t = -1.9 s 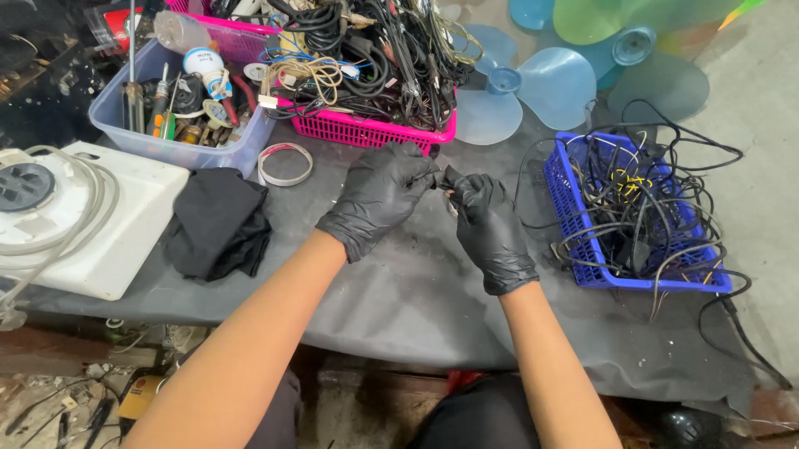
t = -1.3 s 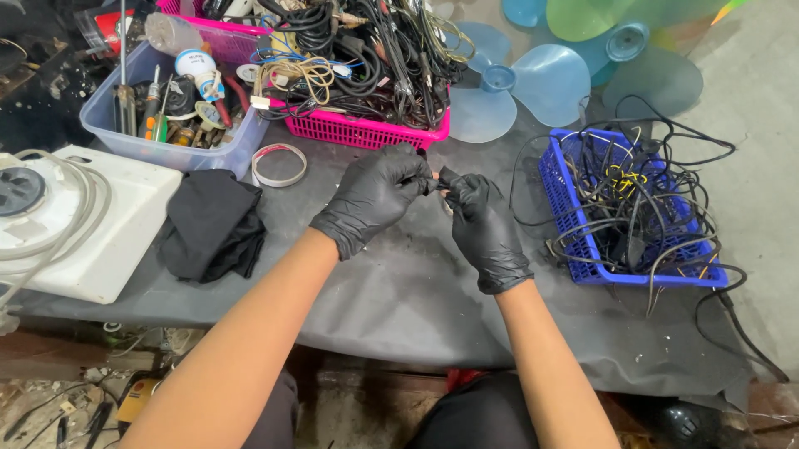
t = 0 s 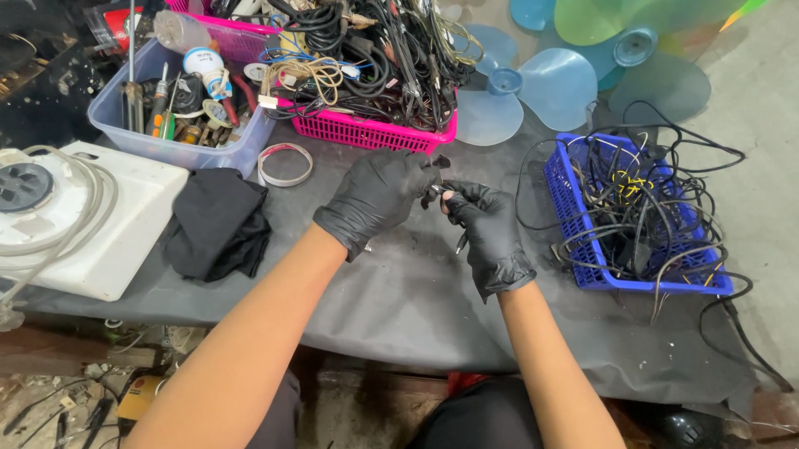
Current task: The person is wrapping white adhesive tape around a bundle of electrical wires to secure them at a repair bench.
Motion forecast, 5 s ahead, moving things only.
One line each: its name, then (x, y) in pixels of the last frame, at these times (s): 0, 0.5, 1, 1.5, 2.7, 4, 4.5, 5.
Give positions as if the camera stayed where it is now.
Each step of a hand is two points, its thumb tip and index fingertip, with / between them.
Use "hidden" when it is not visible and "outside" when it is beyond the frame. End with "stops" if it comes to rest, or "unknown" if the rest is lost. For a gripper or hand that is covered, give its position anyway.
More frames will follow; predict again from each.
black power adapter with bundled cord: (432, 185) (431, 184) (431, 182) (387, 180) outside (322, 5) stops
left hand: (423, 184)/(422, 183) (420, 188)/(425, 173) (430, 190)/(434, 163) (409, 199)/(396, 186) (351, 102)/(311, 24) (336, 109)/(294, 41) (371, 139)/(344, 76) (472, 186)/(471, 126)
right hand: (446, 190)/(449, 183) (452, 192)/(441, 171) (462, 205)/(450, 186) (433, 192)/(429, 191) (326, 17)/outside (301, 9)/outside (378, 113)/(373, 28) (511, 162)/(539, 98)

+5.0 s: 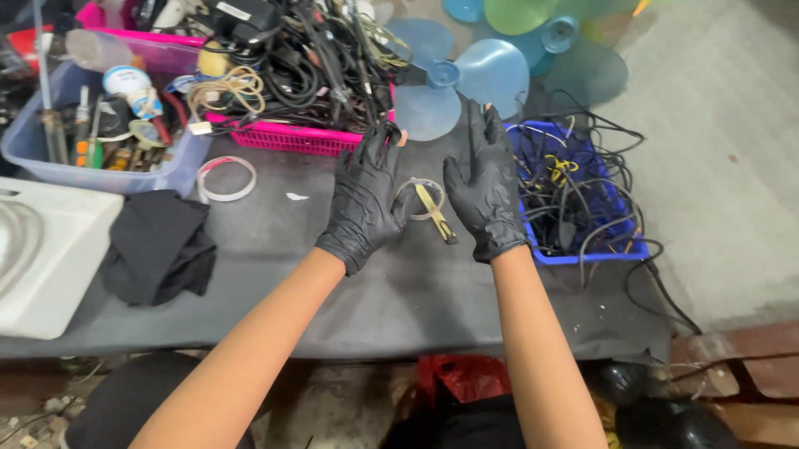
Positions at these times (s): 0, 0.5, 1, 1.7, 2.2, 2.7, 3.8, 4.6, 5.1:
thin yellow wire: (562, 170) (562, 170) (562, 170) (562, 170) (596, 143) (617, 102) (357, 156) (352, 128) (365, 161)
left hand: (414, 186)/(407, 128) (495, 210)/(506, 162) (531, 217)/(541, 176) (528, 219)/(559, 183) (525, 216)/(552, 187) (532, 170)/(540, 126) (354, 165)/(354, 157) (265, 116)/(260, 117) (297, 143)/(296, 140)
right hand: (449, 161)/(469, 99) (522, 194)/(533, 163) (620, 157)/(601, 150) (554, 132)/(569, 127) (595, 146)/(600, 137) (599, 106)/(606, 96) (364, 172)/(375, 164) (464, 146)/(455, 155) (447, 125)/(437, 136)

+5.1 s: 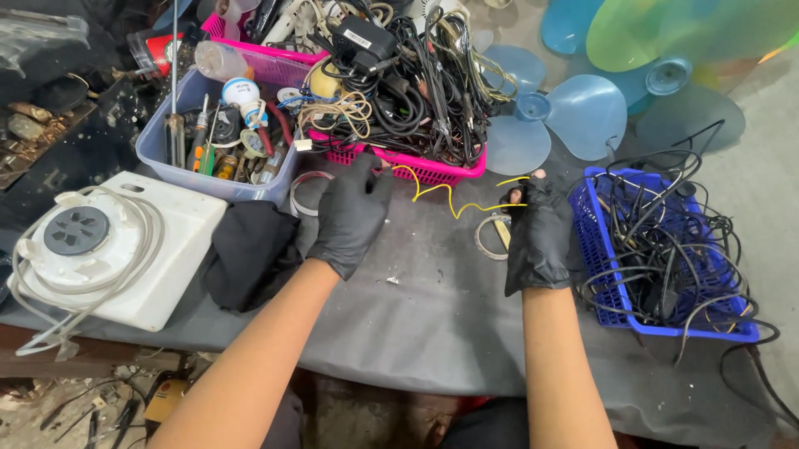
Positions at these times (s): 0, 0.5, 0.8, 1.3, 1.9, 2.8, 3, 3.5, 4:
thin yellow wire: (452, 197) (477, 196) (515, 181) (420, 216) (443, 223) (445, 231) (450, 247) (456, 264) (447, 261)
left hand: (389, 174)/(387, 170) (392, 201)/(388, 187) (415, 205)/(427, 166) (403, 188)/(410, 187) (437, 216)/(439, 185) (406, 194)/(411, 192) (442, 219)/(443, 206) (448, 232)/(451, 228) (439, 238)/(444, 239)
right hand: (536, 167)/(524, 176) (566, 174)/(560, 183) (532, 173)/(537, 181) (438, 202)/(442, 200) (450, 189)/(452, 192) (431, 214)/(439, 201) (429, 218)/(437, 207) (429, 235)/(439, 225) (444, 229)/(450, 216)

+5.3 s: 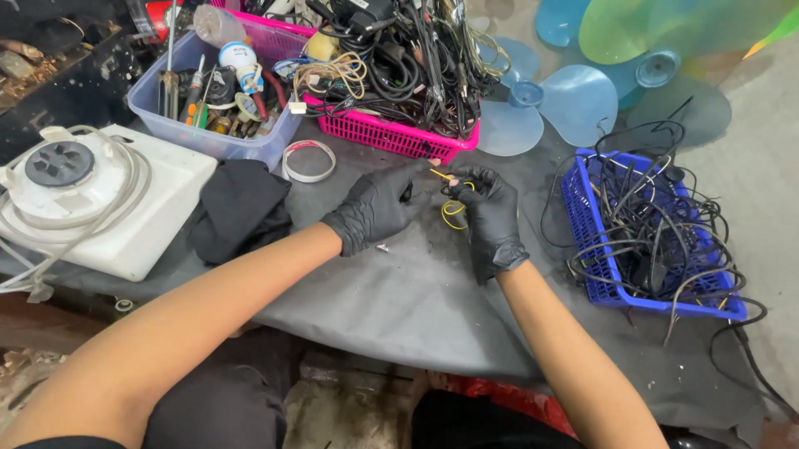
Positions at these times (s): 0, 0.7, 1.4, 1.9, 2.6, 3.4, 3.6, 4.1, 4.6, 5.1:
thin yellow wire: (451, 200) (436, 199) (428, 209) (443, 201) (445, 199) (438, 193) (433, 198) (442, 194) (448, 190) (456, 187)
left hand: (436, 193)/(441, 170) (419, 188)/(424, 178) (436, 194)/(440, 200) (426, 193)/(427, 203) (425, 188)/(417, 191) (423, 190)/(429, 169) (417, 193)/(430, 167) (428, 188)/(431, 203) (446, 215)/(450, 206) (445, 215)/(455, 204)
right hand: (449, 182)/(458, 169) (435, 194)/(432, 188) (442, 192)/(444, 191) (437, 191)/(451, 177) (445, 181)/(450, 174) (438, 179)/(440, 181) (451, 178)/(449, 185) (443, 181)/(448, 179) (461, 177)/(462, 173) (476, 173)/(478, 172)

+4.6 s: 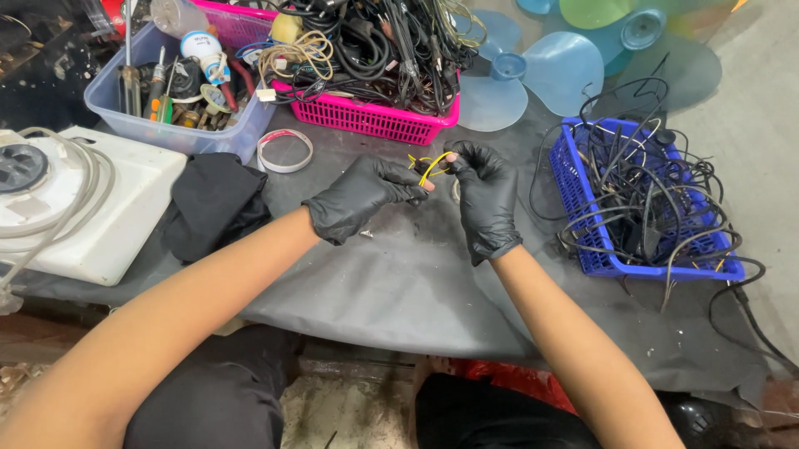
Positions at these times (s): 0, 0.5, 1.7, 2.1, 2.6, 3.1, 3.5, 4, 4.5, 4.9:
thin yellow wire: (432, 167) (441, 164) (423, 181) (422, 181) (427, 190) (424, 187) (424, 189) (430, 171) (415, 151) (410, 145)
left hand: (431, 192)/(434, 182) (431, 193)/(441, 181) (439, 168)/(436, 135) (429, 164)/(433, 153) (429, 163)/(438, 164) (419, 162)/(426, 161) (427, 160)/(433, 158) (406, 146)/(418, 148) (387, 130)/(397, 133) (368, 117)/(373, 122)
right hand: (445, 153)/(446, 149) (460, 147)/(463, 147) (431, 160)/(441, 150) (420, 158)/(429, 149) (431, 159)/(431, 155) (428, 159)/(429, 161) (424, 159)/(425, 163) (453, 161)/(452, 148) (436, 171)/(440, 174) (437, 192)/(434, 180)

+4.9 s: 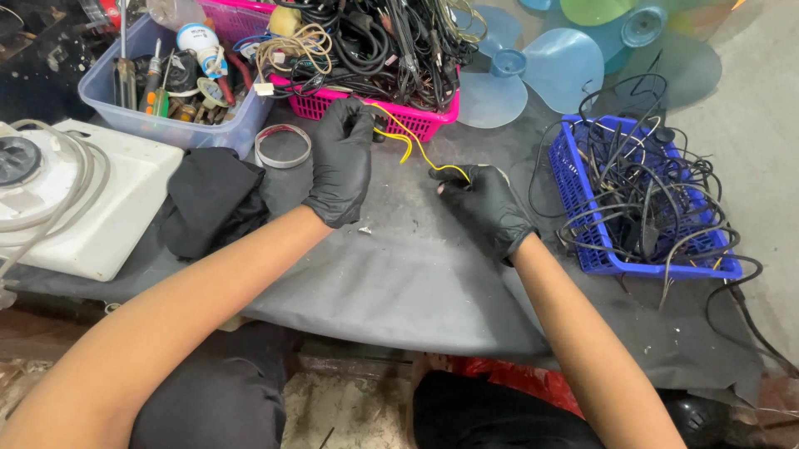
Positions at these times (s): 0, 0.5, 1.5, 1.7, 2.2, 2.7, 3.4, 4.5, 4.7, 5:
thin yellow wire: (409, 142) (416, 168) (421, 166) (417, 169) (426, 171) (413, 174) (416, 185) (423, 184) (421, 185) (420, 189)
left hand: (368, 113)/(373, 118) (408, 140)/(416, 142) (410, 145)/(411, 146) (409, 146)/(415, 148) (434, 152)/(431, 138) (424, 136)/(424, 138) (433, 152)/(434, 136) (431, 160)/(431, 152) (431, 157)/(428, 150) (431, 156)/(433, 145)
right hand: (437, 189)/(433, 177) (433, 153)/(435, 133) (414, 168)/(422, 153) (411, 161)/(416, 152) (422, 160)/(426, 154) (425, 158)/(430, 162) (421, 173)/(424, 162) (434, 149)/(435, 151) (430, 152)/(435, 149) (437, 160)/(437, 160)

